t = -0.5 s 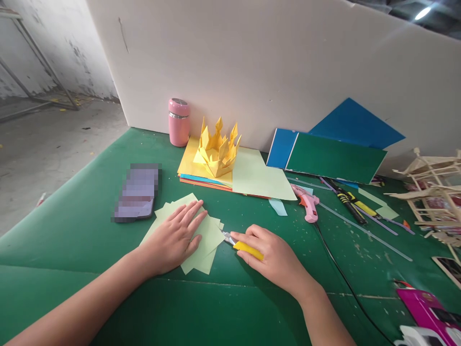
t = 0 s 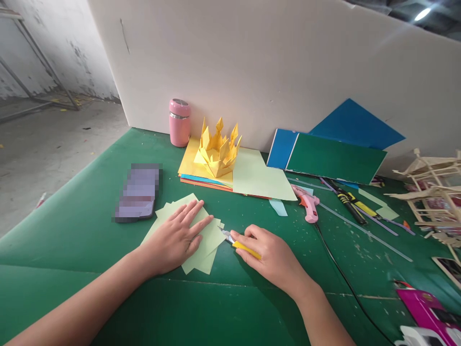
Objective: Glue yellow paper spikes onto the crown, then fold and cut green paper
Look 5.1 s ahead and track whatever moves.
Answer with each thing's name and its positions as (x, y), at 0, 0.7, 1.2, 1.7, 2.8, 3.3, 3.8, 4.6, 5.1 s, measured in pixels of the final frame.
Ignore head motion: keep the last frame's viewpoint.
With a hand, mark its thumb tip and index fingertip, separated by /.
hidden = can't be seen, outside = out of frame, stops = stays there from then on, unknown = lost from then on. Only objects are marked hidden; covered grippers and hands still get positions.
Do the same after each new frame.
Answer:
yellow utility knife: (241, 246) (231, 229) (219, 212) (219, 205) (246, 225) (249, 219) stops
light green paper sheet: (259, 176) (259, 176) (259, 176) (259, 176) (237, 202) (193, 247) (206, 228) (216, 233) (217, 232)
left hand: (201, 234)/(214, 217) (202, 236)/(206, 210) (202, 236)/(206, 210) (203, 235)/(208, 213) (189, 198)/(208, 204) (183, 204)/(189, 206) (187, 207)/(201, 211) (211, 222)/(202, 226) (212, 223)/(209, 222)
right hand: (240, 246)/(230, 234) (228, 231)/(221, 220) (214, 213)/(207, 204) (216, 207)/(213, 197) (240, 219)/(228, 218) (230, 238)/(225, 249) (237, 218)/(242, 228) (218, 233)/(223, 211) (217, 231)/(225, 210)

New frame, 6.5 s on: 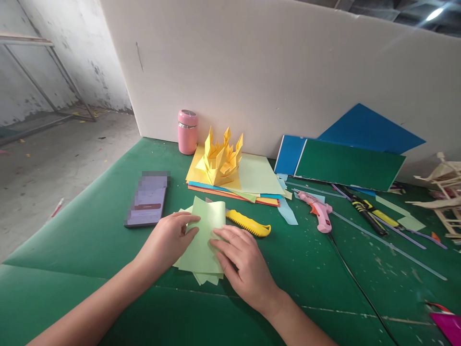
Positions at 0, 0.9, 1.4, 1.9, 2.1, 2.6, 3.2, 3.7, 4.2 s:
yellow utility knife: (242, 220) (242, 220) (241, 219) (266, 210) stops
left hand: (197, 227)/(202, 221) (195, 229)/(201, 225) (194, 229)/(199, 226) (196, 230)/(200, 226) (199, 231)/(202, 226) (198, 233)/(202, 227) (198, 232)/(202, 231) stops
right hand: (219, 252)/(205, 244) (223, 252)/(215, 259) (251, 225)/(241, 213) (241, 232)/(229, 222) (226, 246)/(214, 233) (223, 249)/(212, 237) (224, 260)/(215, 239) stops

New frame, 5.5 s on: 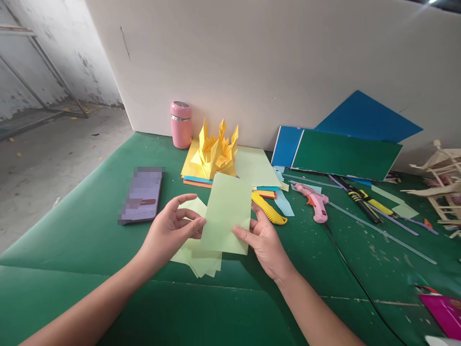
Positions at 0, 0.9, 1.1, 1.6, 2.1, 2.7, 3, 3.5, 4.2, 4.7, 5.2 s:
light green paper sheet: (228, 214) (225, 217) (223, 219) (222, 219) (223, 219) (215, 228) stops
left hand: (208, 216)/(201, 200) (207, 227)/(208, 218) (209, 230)/(210, 222) (209, 229)/(213, 218) (208, 230)/(212, 217) (200, 235)/(207, 222) (200, 237)/(208, 223) stops
right hand: (234, 225)/(244, 198) (232, 227)/(245, 198) (230, 230)/(243, 199) (230, 229)/(244, 198) (230, 229)/(244, 198) (226, 239)/(238, 198) (233, 251)/(230, 218) (231, 256)/(220, 231) (234, 241)/(231, 230) (234, 251)/(236, 249) (232, 240)/(239, 244)

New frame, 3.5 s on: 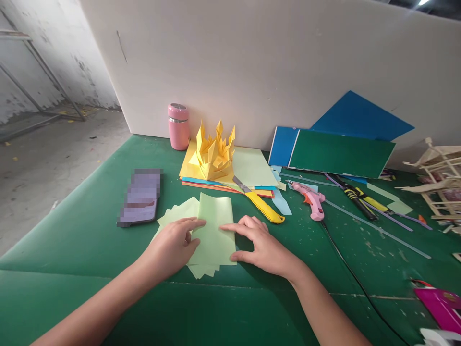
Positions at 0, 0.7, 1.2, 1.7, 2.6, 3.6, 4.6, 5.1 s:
yellow utility knife: (259, 202) (259, 202) (259, 202) (259, 202) (259, 202) (255, 235) (280, 234) (278, 217)
light green paper sheet: (214, 230) (215, 230) (215, 230) (215, 230) (217, 231) (197, 212) (193, 193) (187, 190)
left hand: (197, 237)/(205, 224) (195, 237)/(203, 223) (196, 236)/(204, 222) (195, 238)/(204, 224) (196, 238)/(206, 225) (195, 216)/(187, 201) (190, 208)/(180, 190) (186, 209)/(174, 186)
right hand: (230, 256)/(219, 231) (232, 241)/(230, 230) (232, 251)/(235, 249) (231, 240)/(237, 243) (228, 199)/(231, 204) (263, 238)/(247, 222) (276, 239)/(260, 219) (280, 226)/(270, 210)

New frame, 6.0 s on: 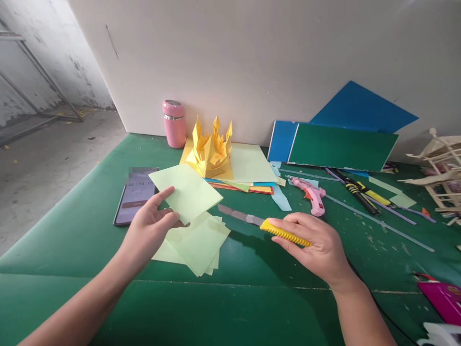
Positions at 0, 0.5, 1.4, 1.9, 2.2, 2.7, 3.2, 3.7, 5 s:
yellow utility knife: (274, 229) (268, 234) (256, 245) (256, 243) (257, 242) (252, 236) (245, 229) (250, 222) (251, 219)
light green paper sheet: (186, 192) (201, 218) (190, 220) stops
left hand: (185, 207)/(173, 188) (194, 223)/(190, 217) (219, 233)/(228, 221) (220, 236)/(225, 215) (220, 235)/(221, 211) (220, 237)/(208, 205) (220, 237)/(207, 203) (215, 232)/(206, 203) (214, 235)/(207, 203)
right hand: (277, 232)/(266, 222) (274, 236)/(260, 226) (258, 252)/(244, 238) (259, 249)/(243, 236) (261, 246)/(245, 235) (256, 241)/(241, 230) (249, 233)/(236, 224) (264, 224)/(247, 219) (262, 221)/(245, 216)

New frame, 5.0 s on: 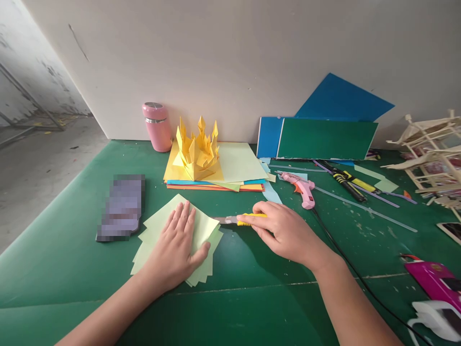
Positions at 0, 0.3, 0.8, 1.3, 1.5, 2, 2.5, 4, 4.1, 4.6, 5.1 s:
yellow utility knife: (243, 220) (237, 220) (232, 229) (226, 225) (220, 219) (206, 207) (249, 193) (257, 194) stops
light green paper sheet: (181, 226) (182, 226) (182, 226) (182, 225) (182, 225) (182, 225) (182, 226) (195, 246) (197, 249) (204, 240) (203, 251)
pile of light green paper squares: (197, 272) (197, 272) (197, 272) (197, 272) (197, 272) (197, 272) (197, 272) (194, 286) (195, 292) (204, 277) (210, 284)
left hand: (207, 242)/(197, 208) (208, 243)/(197, 208) (206, 238)/(198, 208) (206, 239)/(197, 208) (206, 240)/(197, 208) (207, 239)/(197, 208) (207, 237)/(203, 214) (201, 239)/(188, 203) (203, 241)/(192, 204) (184, 217)/(177, 211) (196, 247)/(185, 205)
right hand: (254, 222)/(236, 218) (247, 223)/(231, 220) (240, 235)/(223, 225) (235, 230)/(219, 219) (229, 225)/(214, 215) (214, 211)/(201, 202) (255, 200)/(245, 187) (213, 258)/(207, 214) (216, 257)/(211, 214) (231, 229)/(234, 194) (234, 249)/(223, 206)

